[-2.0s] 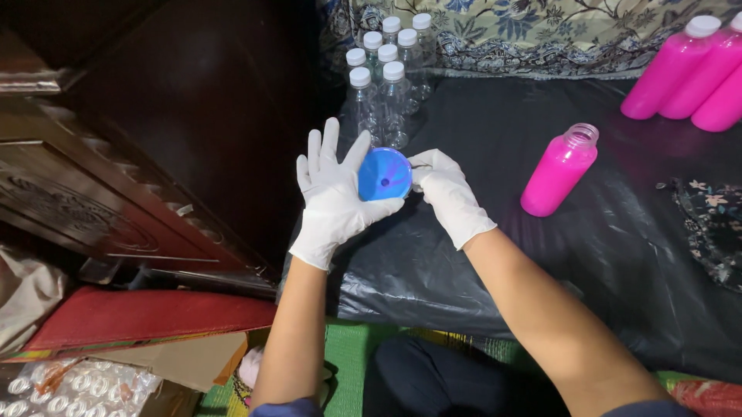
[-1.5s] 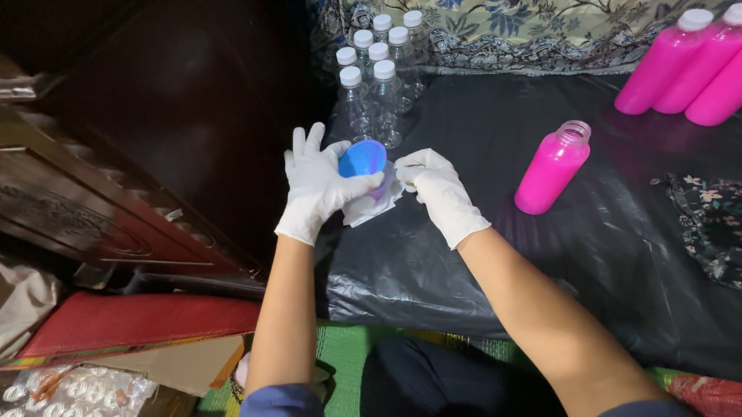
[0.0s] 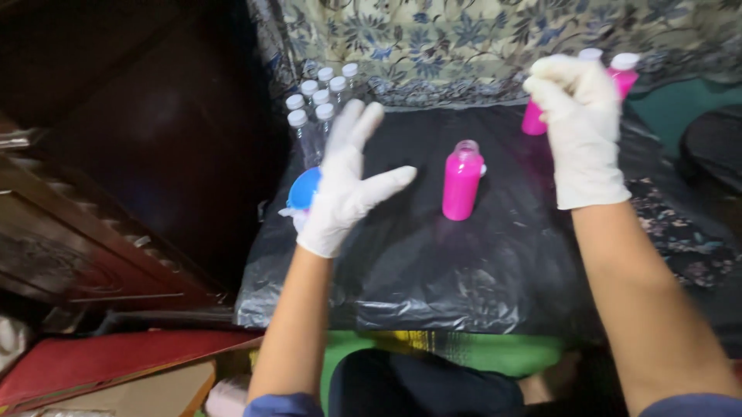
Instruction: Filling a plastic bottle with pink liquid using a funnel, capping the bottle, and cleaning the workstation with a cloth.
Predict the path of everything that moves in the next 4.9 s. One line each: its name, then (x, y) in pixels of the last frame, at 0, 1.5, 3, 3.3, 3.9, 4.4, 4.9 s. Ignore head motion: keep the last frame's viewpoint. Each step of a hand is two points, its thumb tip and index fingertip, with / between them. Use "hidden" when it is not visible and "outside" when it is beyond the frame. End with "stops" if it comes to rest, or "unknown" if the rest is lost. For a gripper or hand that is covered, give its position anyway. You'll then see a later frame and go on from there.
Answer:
white bottle cap: (482, 170) hidden (468, 148) (465, 149) (475, 151) stops
left hand: (408, 174)/(377, 109) (493, 188)/(473, 151) (492, 186)/(473, 151) (493, 184)/(474, 151) (498, 191)/(482, 154) (500, 191)/(486, 157) (500, 195)/(487, 160)
right hand: (528, 83)/(535, 68) (478, 164)/(476, 163) (476, 140)/(463, 136) (461, 161)/(458, 137) (472, 159)/(467, 142) (466, 158)/(470, 139) (483, 140)/(472, 115)

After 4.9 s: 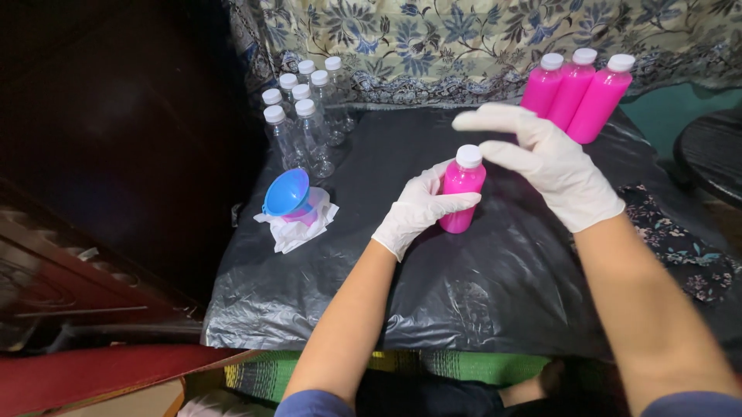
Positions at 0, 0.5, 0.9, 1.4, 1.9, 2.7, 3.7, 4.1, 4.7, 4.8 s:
plastic bottle of pink liquid: (461, 193) (462, 196) (462, 194) (458, 194) (458, 199) (458, 201) (446, 212) (454, 197) (461, 206) (461, 206)
white bottle cap: (468, 155) (470, 155) (468, 158) (465, 158) (463, 166) (460, 168) (442, 155) (452, 144) (469, 157) (469, 158)
left hand: (489, 203)/(475, 165) (487, 201)/(472, 163) (483, 203)/(467, 173) (477, 204)/(467, 174) (487, 211)/(475, 176) (483, 211)/(470, 182) (455, 223)/(476, 194) (484, 200)/(479, 173) (487, 211)/(481, 175) (486, 212)/(480, 176)
right hand: (473, 146)/(462, 119) (450, 171)/(454, 145) (460, 171)/(449, 153) (465, 154)/(451, 139) (451, 197)/(452, 160) (450, 168)/(439, 165) (494, 148)/(490, 139) (488, 158)/(487, 135) (442, 190)/(447, 141) (444, 191)/(449, 144)

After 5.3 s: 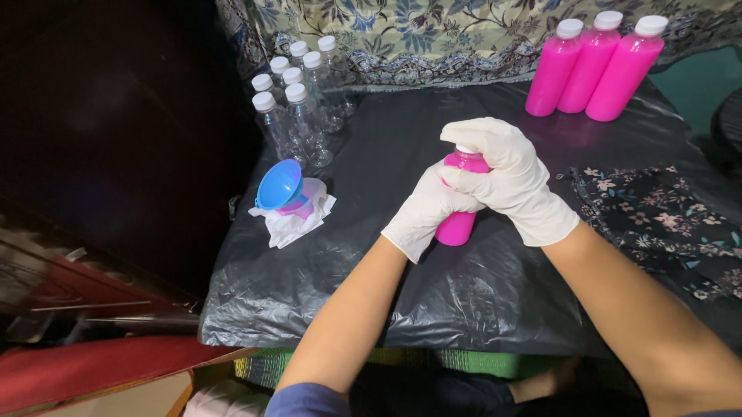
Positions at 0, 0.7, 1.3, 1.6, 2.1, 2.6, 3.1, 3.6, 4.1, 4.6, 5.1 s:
plastic bottle of pink liquid: (460, 197) (461, 200) (463, 204) (462, 203) (458, 203) (509, 165) (593, 103) (599, 92) (597, 88) stops
white bottle cap: (466, 148) (466, 156) (465, 165) (464, 164) (463, 162) (521, 117) (615, 51) (622, 44) (621, 39) (615, 42) (621, 40)
left hand: (485, 204)/(480, 167) (493, 217)/(488, 178) (492, 214)/(482, 182) (491, 220)/(481, 178) (468, 224)/(465, 191) (532, 184)/(520, 149) (628, 118)/(608, 87) (639, 104)/(612, 77) (633, 96)/(609, 69) (623, 96)/(585, 73) (628, 107)/(591, 82)
right hand: (436, 174)/(444, 132) (468, 154)/(452, 137) (456, 166)/(445, 157) (458, 167)/(443, 159) (626, 82)/(617, 66) (671, 94)/(657, 86) (719, 86)/(710, 74) (719, 85)/(711, 71) (719, 85)/(710, 69) (702, 90)/(694, 73) (704, 90)/(699, 73)

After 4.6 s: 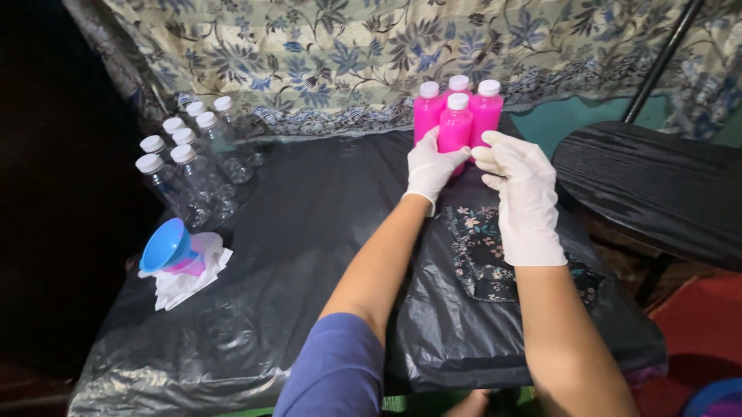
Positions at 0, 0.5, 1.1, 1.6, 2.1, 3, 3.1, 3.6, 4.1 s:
black floral cloth: (487, 253) (487, 253) (487, 253) (487, 253) (487, 253) (504, 265) (501, 262) (409, 247) (304, 336)
left hand: (468, 146)/(443, 126) (470, 156)/(445, 135) (461, 150)/(437, 145) (334, 199)/(318, 171) (300, 255)/(279, 203) (279, 254)/(266, 215) (278, 253)/(266, 215) (273, 246)/(259, 212) (229, 228)/(238, 207)
right hand: (495, 148)/(490, 134) (497, 148)/(493, 134) (500, 143)/(497, 129) (437, 169)/(440, 143) (351, 231)/(350, 188) (521, 267)/(555, 244) (521, 263)/(543, 245) (425, 257)/(422, 242) (338, 317)/(302, 296)

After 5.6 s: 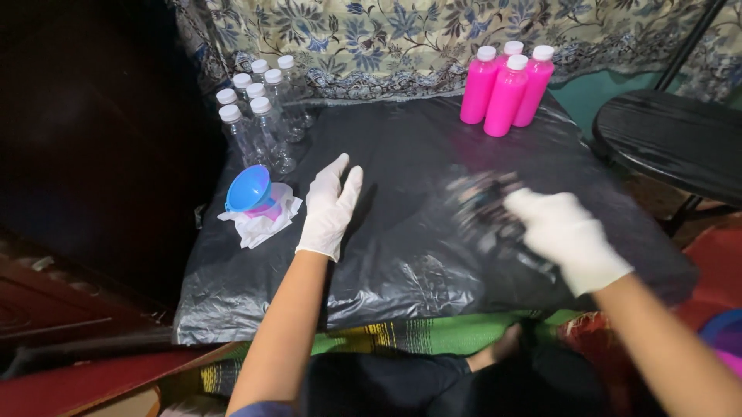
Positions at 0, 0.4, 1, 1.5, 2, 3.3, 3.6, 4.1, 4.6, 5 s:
black floral cloth: (493, 212) (518, 222) (417, 265) (442, 176) (440, 184) (409, 179) (434, 180) (419, 168) (366, 233) (440, 178)
left hand: (358, 171)/(343, 156) (367, 183)/(351, 167) (358, 172)/(349, 163) (348, 168)/(350, 163) (352, 163)/(348, 158) (355, 165)/(350, 157) (355, 164)/(349, 158) (352, 161)/(349, 156) (341, 159)/(340, 147) (365, 172)/(351, 156)
right hand: (532, 228)/(515, 216) (571, 230)/(533, 204) (460, 245)/(427, 234) (477, 175)/(454, 160) (471, 185)/(460, 180) (405, 187)/(421, 124) (446, 169)/(438, 154) (436, 180)/(433, 154) (399, 229)/(376, 225) (458, 192)/(452, 171)

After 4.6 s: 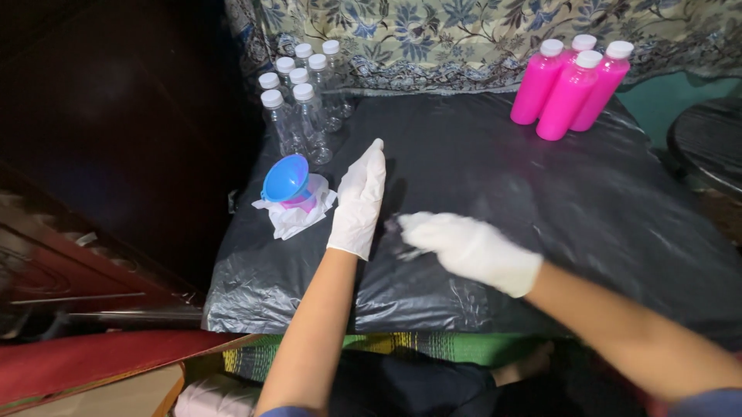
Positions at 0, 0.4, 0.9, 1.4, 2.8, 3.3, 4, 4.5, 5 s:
black floral cloth: (398, 235) (478, 181) (587, 178) (634, 189) (443, 158) (417, 149) (461, 183) (473, 199) (614, 186)
left hand: (379, 155)/(378, 141) (402, 170)/(388, 151) (426, 203)/(409, 173) (424, 205)/(408, 172) (396, 158)/(382, 131) (405, 166)/(386, 132) (403, 166)/(383, 138) (404, 173)/(387, 147) (421, 188)/(404, 154)
right hand: (431, 232)/(407, 226) (497, 197)/(492, 173) (592, 199)/(582, 181) (641, 212)/(635, 190) (453, 167)/(451, 164) (430, 154)/(420, 147) (482, 192)/(469, 178) (494, 219)/(488, 212) (614, 207)/(620, 189)

